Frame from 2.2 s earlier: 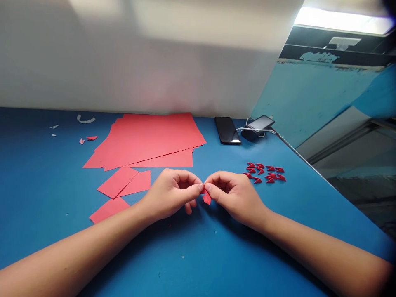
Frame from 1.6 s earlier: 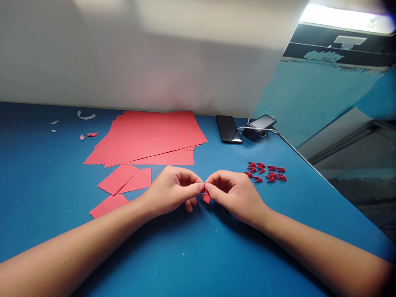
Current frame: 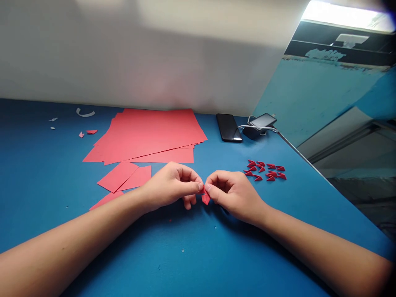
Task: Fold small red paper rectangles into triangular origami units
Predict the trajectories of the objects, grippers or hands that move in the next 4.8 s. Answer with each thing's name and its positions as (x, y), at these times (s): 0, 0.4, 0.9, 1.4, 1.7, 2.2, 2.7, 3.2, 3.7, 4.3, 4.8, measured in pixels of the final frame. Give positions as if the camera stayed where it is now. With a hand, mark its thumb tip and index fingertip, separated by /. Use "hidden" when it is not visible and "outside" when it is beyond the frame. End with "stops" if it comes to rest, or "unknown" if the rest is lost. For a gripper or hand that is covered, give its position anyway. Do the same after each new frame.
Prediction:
small folded red paper piece: (205, 196) (205, 194) (204, 194) (205, 195) (206, 194) (204, 185) (205, 182) (205, 185) (206, 187) (205, 189) (204, 191)
left hand: (204, 189)/(202, 194) (204, 189)/(203, 194) (205, 189)/(203, 193) (205, 187)/(201, 192) (209, 189)/(202, 192) (206, 177)/(203, 186) (207, 181)/(205, 184) (203, 181)/(206, 183) (201, 183)/(206, 186) (204, 183)/(202, 188) (201, 187)/(200, 191)
right hand: (206, 188)/(207, 196) (206, 188)/(207, 196) (205, 190)/(206, 196) (205, 187)/(206, 195) (206, 185)/(207, 192) (206, 181)/(207, 190) (204, 179)/(206, 186) (206, 180)/(206, 189) (205, 181)/(205, 188) (206, 185)/(205, 193) (205, 186)/(205, 195)

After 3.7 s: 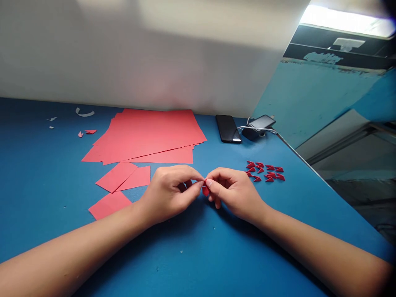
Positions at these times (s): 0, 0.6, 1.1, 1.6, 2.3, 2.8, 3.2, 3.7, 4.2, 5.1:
small folded red paper piece: (205, 188) (205, 190) (203, 192) (205, 193) (200, 188) (200, 202) (199, 216) (204, 211) (201, 211) (203, 215)
left hand: (200, 184)/(206, 187) (204, 184)/(202, 189) (201, 188)/(199, 192) (207, 189)/(203, 193) (203, 178)/(198, 185) (197, 187)/(193, 194) (200, 208)/(194, 210) (201, 211)/(195, 221) (199, 212)/(193, 219) (208, 222)/(199, 228)
right hand: (205, 182)/(205, 189) (206, 186)/(205, 194) (205, 187)/(205, 196) (208, 191)/(209, 197) (204, 184)/(200, 183) (199, 223)/(198, 220) (201, 234)/(203, 235) (213, 219)/(211, 228) (208, 218)/(210, 227) (208, 219)/(207, 226)

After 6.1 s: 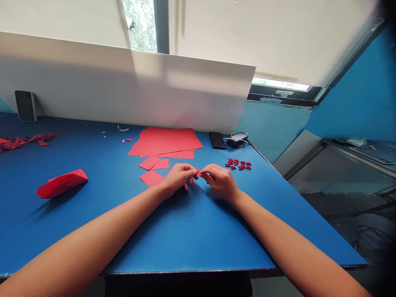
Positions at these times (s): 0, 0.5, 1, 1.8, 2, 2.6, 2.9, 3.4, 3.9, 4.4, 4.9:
small folded red paper piece: (199, 172) (199, 172) (201, 172) (202, 174) (201, 173) (201, 171) (202, 171) (203, 167) (204, 165) (206, 167) (205, 169)
left hand: (199, 171)/(197, 176) (199, 173)/(198, 174) (202, 172)/(201, 173) (200, 174)/(200, 179) (198, 174)/(197, 179) (202, 172)/(203, 170) (203, 172)/(201, 174) (200, 168)/(200, 165) (202, 167)/(205, 169) (203, 169)/(203, 174) (203, 170)/(202, 175)
right hand: (203, 174)/(200, 177) (202, 174)/(199, 173) (202, 171)/(202, 173) (203, 173)/(205, 178) (202, 172)/(202, 175) (204, 168)/(202, 170) (204, 170)/(203, 173) (209, 170)/(206, 171) (210, 169)/(207, 168) (205, 168)/(205, 174) (205, 169)/(204, 177)

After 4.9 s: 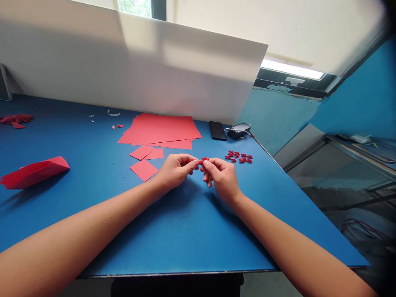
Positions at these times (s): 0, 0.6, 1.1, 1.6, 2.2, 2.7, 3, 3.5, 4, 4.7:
small folded red paper piece: (204, 162) (202, 164) (199, 164) (198, 164) (201, 164) (198, 165) (197, 165) (199, 170) (197, 168) (195, 165)
left hand: (201, 162)/(200, 168) (200, 163)/(199, 166) (200, 162)/(199, 166) (199, 164)/(200, 167) (203, 167)/(200, 169) (200, 164)/(196, 168) (200, 166)/(197, 169) (201, 171)/(197, 174) stops
right hand: (204, 161)/(202, 170) (200, 164)/(199, 168) (199, 163)/(199, 165) (198, 165)/(198, 167) (198, 164)/(202, 169) (200, 165)/(199, 166) (198, 164)/(198, 168) (201, 174)/(201, 177) (198, 172)/(199, 176) (198, 171)/(199, 176)

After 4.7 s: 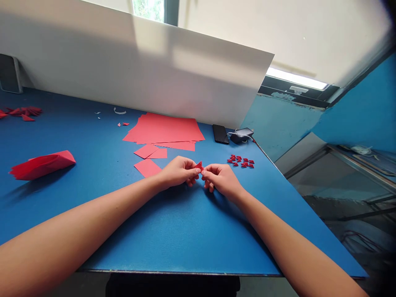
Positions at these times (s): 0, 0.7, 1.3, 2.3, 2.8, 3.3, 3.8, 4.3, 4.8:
small folded red paper piece: (199, 167) (203, 165) (196, 162) (201, 163) (208, 164) (203, 166) (204, 169) (203, 171) (201, 172)
left hand: (204, 171)/(199, 177) (206, 168)/(206, 177) (202, 161)/(202, 170) (206, 162)/(206, 173) (208, 165)/(205, 157) (205, 162)/(204, 168) (202, 166)/(205, 168) (204, 167)/(204, 172) (204, 168)/(201, 174)
right hand: (201, 172)/(202, 178) (208, 170)/(206, 173) (205, 173)/(199, 162) (206, 168)/(204, 169) (210, 165)/(209, 165) (207, 165)/(204, 166) (206, 166)/(205, 170) (205, 168)/(203, 173) (204, 170)/(201, 174)

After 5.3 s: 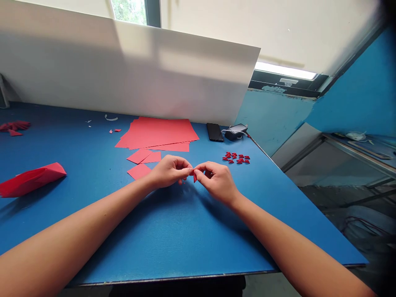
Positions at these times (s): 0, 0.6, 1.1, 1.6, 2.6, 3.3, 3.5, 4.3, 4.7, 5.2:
small folded red paper piece: (194, 176) (195, 174) (197, 172) (198, 171) (197, 166) (200, 166) (201, 165) (197, 167) stops
left hand: (194, 171)/(192, 176) (192, 172)/(192, 174) (195, 170)/(196, 173) (196, 167)/(198, 169) (193, 173)/(200, 170) (202, 167)/(201, 169) (201, 166)/(199, 166) (200, 169)/(195, 171) stops
right hand: (197, 173)/(194, 177) (198, 172)/(197, 174) (200, 171)/(198, 173) (200, 168)/(199, 171) (200, 164)/(197, 165) (201, 162)/(199, 167) (205, 160)/(198, 163) (197, 166)/(195, 169) (200, 162)/(195, 167) (195, 165)/(196, 171)

